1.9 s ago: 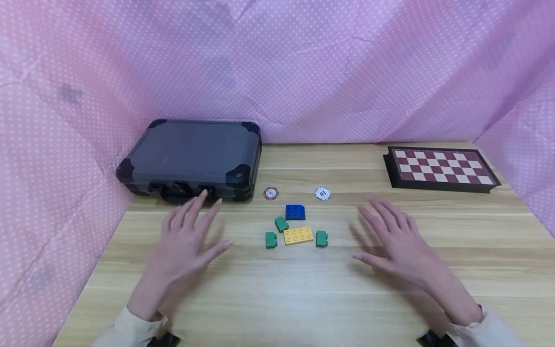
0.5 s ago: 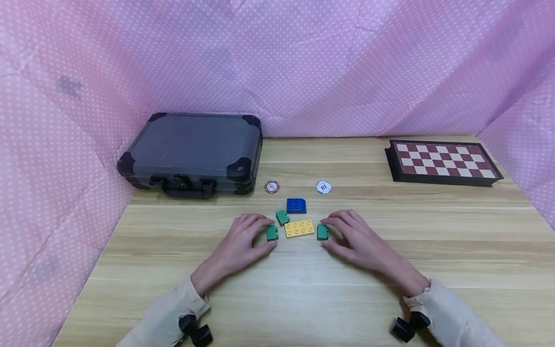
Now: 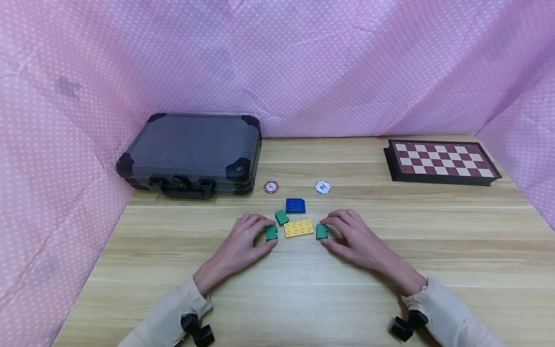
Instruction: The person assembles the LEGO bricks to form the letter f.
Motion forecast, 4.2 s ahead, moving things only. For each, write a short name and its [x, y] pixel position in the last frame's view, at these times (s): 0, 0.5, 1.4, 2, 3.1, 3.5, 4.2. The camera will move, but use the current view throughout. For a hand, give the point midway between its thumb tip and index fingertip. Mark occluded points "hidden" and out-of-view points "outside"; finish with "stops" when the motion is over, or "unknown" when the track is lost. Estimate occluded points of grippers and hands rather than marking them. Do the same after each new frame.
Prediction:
small green LEGO brick: [271, 233] [272, 233] [276, 238] [279, 240] [285, 242] stops
small green LEGO brick: [322, 231] [322, 231] [322, 229] [322, 229] [309, 234] [300, 236] [292, 239]
left hand: [274, 236] [274, 236] [276, 240] [279, 242] [284, 244] stops
right hand: [321, 235] [321, 234] [321, 233] [321, 233] [308, 238] [299, 240] [291, 243]

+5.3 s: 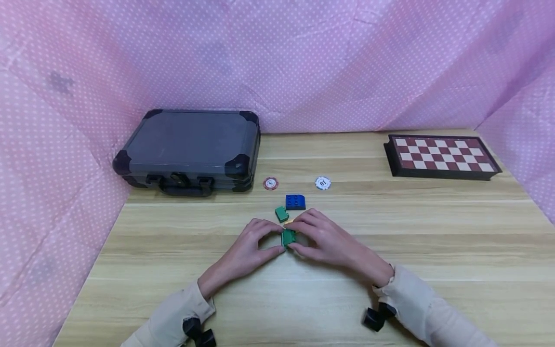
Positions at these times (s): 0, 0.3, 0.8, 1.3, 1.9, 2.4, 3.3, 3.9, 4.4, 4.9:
yellow LEGO plate: [289, 222] [289, 222] [289, 222] [289, 222] [289, 222] [289, 222] [289, 222] [289, 222] [289, 222] [299, 227]
right hand: [286, 240] [284, 238] [283, 239] [281, 237] [282, 239] [281, 239] [281, 239] [292, 230] [297, 227] [298, 227]

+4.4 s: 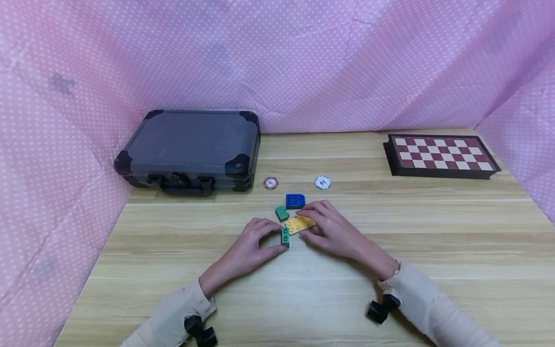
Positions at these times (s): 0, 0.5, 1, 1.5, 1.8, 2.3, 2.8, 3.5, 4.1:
yellow LEGO plate: [299, 225] [299, 225] [302, 225] [304, 223] [303, 222] [301, 222] [294, 229] [288, 233] [288, 233]
right hand: [298, 226] [298, 226] [301, 227] [302, 225] [301, 224] [299, 225] [291, 233] [286, 236] [286, 238]

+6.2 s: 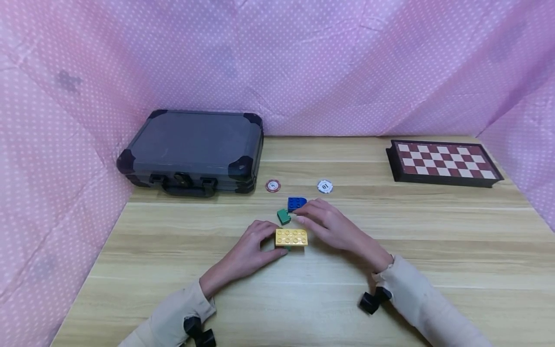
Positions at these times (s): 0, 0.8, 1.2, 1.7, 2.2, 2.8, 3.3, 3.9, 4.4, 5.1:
small green LEGO brick: [284, 217] [284, 217] [284, 217] [284, 217] [284, 217] [284, 218] [286, 218] [286, 219] [289, 217] [297, 214]

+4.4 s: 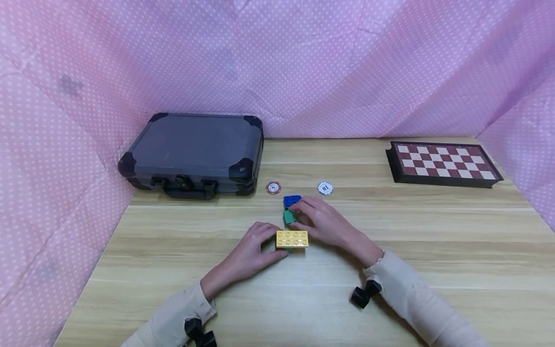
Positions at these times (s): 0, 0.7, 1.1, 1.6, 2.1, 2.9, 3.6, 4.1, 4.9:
small green LEGO brick: [290, 218] [297, 215] [297, 217] [295, 220] [292, 230] [290, 234] stops
right hand: [289, 220] [297, 219] [297, 221] [295, 224] [290, 233] [285, 239] stops

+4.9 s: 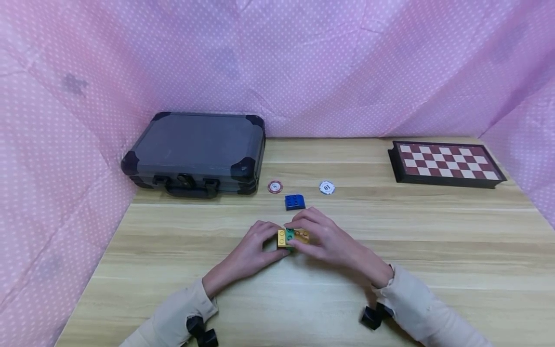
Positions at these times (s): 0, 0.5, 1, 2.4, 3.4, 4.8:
blue LEGO brick: [295, 202] [295, 202] [295, 202] [295, 202] [295, 203] [299, 219]
right hand: [286, 239] [286, 238] [285, 238] [296, 214] [294, 204] [299, 223]

